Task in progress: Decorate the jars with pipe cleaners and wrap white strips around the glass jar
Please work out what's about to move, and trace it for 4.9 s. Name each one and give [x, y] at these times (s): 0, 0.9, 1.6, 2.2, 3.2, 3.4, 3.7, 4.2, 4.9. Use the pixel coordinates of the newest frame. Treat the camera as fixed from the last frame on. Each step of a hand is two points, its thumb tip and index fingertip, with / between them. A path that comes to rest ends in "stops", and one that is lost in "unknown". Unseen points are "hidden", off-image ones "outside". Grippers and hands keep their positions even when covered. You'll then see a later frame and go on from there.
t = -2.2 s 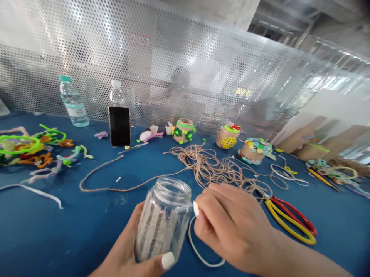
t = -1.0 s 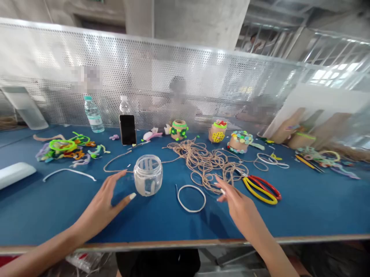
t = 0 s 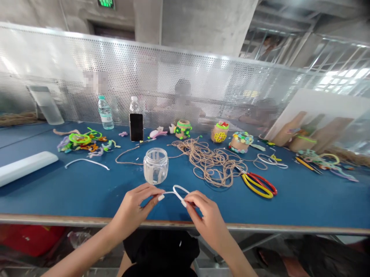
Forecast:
clear glass jar: [156, 166] [162, 176] [161, 185] [162, 186] [161, 189] [161, 189] [161, 189] [163, 189] [162, 185]
thin white tape roll: [183, 195] [196, 178] [182, 178] [184, 179] [190, 184] [190, 185] [190, 187] [195, 192] [198, 195]
left hand: [159, 194]/[164, 191] [159, 153]/[158, 166] [164, 165]/[154, 178] [166, 178]/[155, 176] [159, 184]/[162, 186] [158, 185]/[160, 188] [161, 186]/[158, 189] [150, 191]/[151, 198] [157, 182]/[162, 188]
right hand: [189, 201]/[185, 206] [203, 184]/[199, 188] [192, 177]/[189, 182] [192, 179]/[189, 184] [191, 182]/[190, 187] [191, 183]/[189, 189] [193, 186]/[191, 191] [197, 191]/[198, 197] [208, 197]/[209, 205]

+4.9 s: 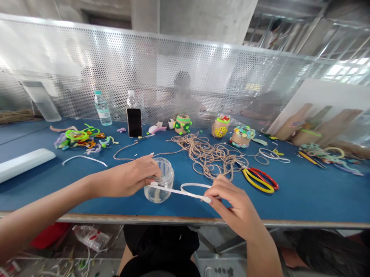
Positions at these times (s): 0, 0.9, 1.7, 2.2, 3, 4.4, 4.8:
thin white tape roll: [197, 191] [191, 174] [198, 197] [201, 190] [197, 166] [199, 162] [185, 159]
left hand: [152, 179]/[158, 185] [154, 184]/[160, 179] [154, 182]/[161, 182] [155, 185]/[156, 183] [159, 184]/[157, 186] [158, 173]/[157, 179] [155, 171]/[159, 181]
right hand: [206, 194]/[207, 202] [192, 171]/[197, 180] [198, 210]/[206, 224] [199, 203]/[204, 214] [196, 172]/[195, 179] [199, 167]/[199, 176] [184, 163]/[184, 171]

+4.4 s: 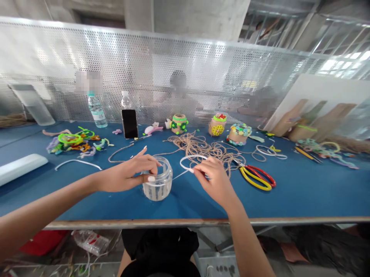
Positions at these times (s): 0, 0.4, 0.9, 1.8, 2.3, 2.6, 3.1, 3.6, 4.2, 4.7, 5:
clear glass jar: [158, 180] [159, 180] [155, 184] [151, 179] [152, 180] [151, 182] [148, 183] [149, 183] [143, 184] [140, 179] [141, 180]
thin white tape roll: [194, 163] [179, 160] [179, 170] [183, 163] [172, 166] [175, 166] [182, 187] [181, 167] [167, 169] [170, 184] [180, 176]
left hand: [151, 176]/[151, 182] [149, 174]/[153, 184] [155, 174]/[153, 184] [139, 167]/[150, 178] [144, 172]/[151, 179] [158, 173]/[147, 183] [139, 173]/[149, 183] [139, 174]/[149, 186] [150, 181]/[141, 182] [137, 172]/[138, 180] [137, 175]/[137, 183]
right hand: [194, 168]/[194, 177] [179, 164]/[179, 172] [176, 170]/[180, 178] [179, 165]/[181, 174] [172, 167]/[175, 178] [170, 170]/[175, 181] [184, 193]/[186, 202] [181, 171]/[181, 180] [165, 175]/[162, 182] [175, 188]/[175, 199] [181, 180]/[179, 189]

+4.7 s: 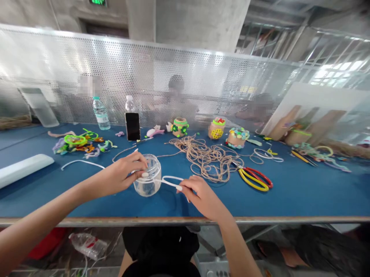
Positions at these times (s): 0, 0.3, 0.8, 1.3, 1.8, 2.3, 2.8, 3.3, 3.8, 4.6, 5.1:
clear glass jar: [147, 176] [148, 177] [148, 178] [147, 177] [150, 179] [151, 179] [151, 179] [154, 179] [155, 182] stops
thin white tape roll: [174, 182] [183, 175] [166, 164] [183, 183] [188, 167] [165, 163] [168, 171] [173, 173] [173, 174] [148, 159] [152, 162]
left hand: [145, 170]/[145, 177] [145, 172]/[144, 180] [151, 173]/[144, 177] [140, 174]/[140, 180] [148, 176]/[142, 181] [154, 175]/[155, 173] [142, 168]/[145, 176] [154, 177]/[157, 178] [144, 175]/[149, 183] [151, 166]/[157, 155] [152, 171]/[159, 166]
right hand: [179, 186]/[179, 196] [184, 179]/[183, 188] [164, 169]/[164, 174] [183, 185]/[186, 195] [184, 169]/[185, 175] [162, 169]/[159, 170] [168, 170]/[168, 178] [173, 175]/[172, 179] [172, 180]/[174, 184] [160, 170]/[152, 157] [156, 170]/[153, 157]

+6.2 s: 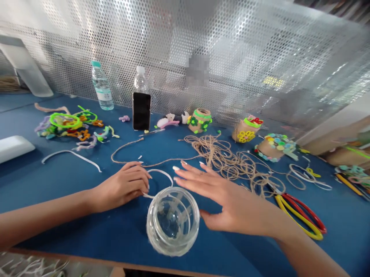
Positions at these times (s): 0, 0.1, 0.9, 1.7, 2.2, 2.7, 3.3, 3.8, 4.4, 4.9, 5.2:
clear glass jar: [173, 222] [173, 222] [176, 214] [192, 209] [214, 225] [206, 227] [200, 226] [200, 229] [208, 224] [219, 232] [221, 220]
thin white tape roll: [158, 183] [154, 186] [126, 246] outside [174, 215] [158, 231] [158, 224] [158, 236] [119, 183] [136, 179] [135, 178]
left hand: [144, 187]/[147, 194] [140, 190]/[142, 197] outside outside [180, 249]/[192, 227] [180, 250]/[190, 235] [178, 238]/[178, 263] [173, 252]/outside [122, 198]/[127, 190] [148, 185]/[152, 166] [185, 202]/[195, 191]
right hand: [200, 214]/[171, 180] [202, 220]/[174, 181] [198, 226]/[198, 225] [219, 233]/[221, 235] [235, 256]/[252, 214] [200, 263]/[187, 226] [202, 251]/[184, 226] [203, 259]/[181, 236] [207, 238]/[194, 211] [224, 258]/[259, 208] [223, 237]/[230, 195]

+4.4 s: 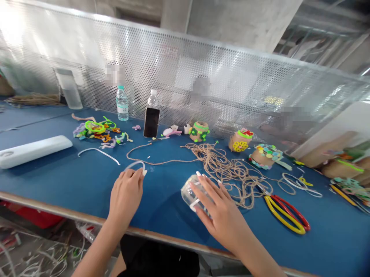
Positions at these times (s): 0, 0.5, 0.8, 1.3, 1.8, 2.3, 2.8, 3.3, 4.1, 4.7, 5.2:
clear glass jar: [198, 196] [205, 198] [206, 191] [207, 190] [205, 194] [204, 188] [205, 186] [206, 188] [208, 189] [207, 189] [204, 196]
thin white tape roll: [135, 171] [147, 170] stops
short translucent tape scrap: hidden hidden hidden [192, 182] [192, 182] [192, 182] [192, 179] [192, 179] [193, 179] [188, 177] [180, 144]
left hand: [139, 176]/[141, 174] [156, 172]/[159, 160] [183, 181]/[190, 176] [185, 181]/[194, 180] [192, 186]/[194, 188] [187, 188]/[191, 179] [187, 190]/[191, 190] [189, 190]/[190, 192] [188, 190]/[184, 195] [192, 184]/[190, 177] [173, 135]/[173, 138]
right hand: [197, 204]/[188, 184] [208, 216]/[229, 180] [208, 206]/[216, 181] [213, 203]/[211, 176] [206, 221]/[200, 181] [202, 205]/[200, 174] [202, 200]/[201, 173] [202, 201]/[200, 173] [202, 198]/[200, 173] [202, 197]/[200, 173] [203, 216]/[197, 181]

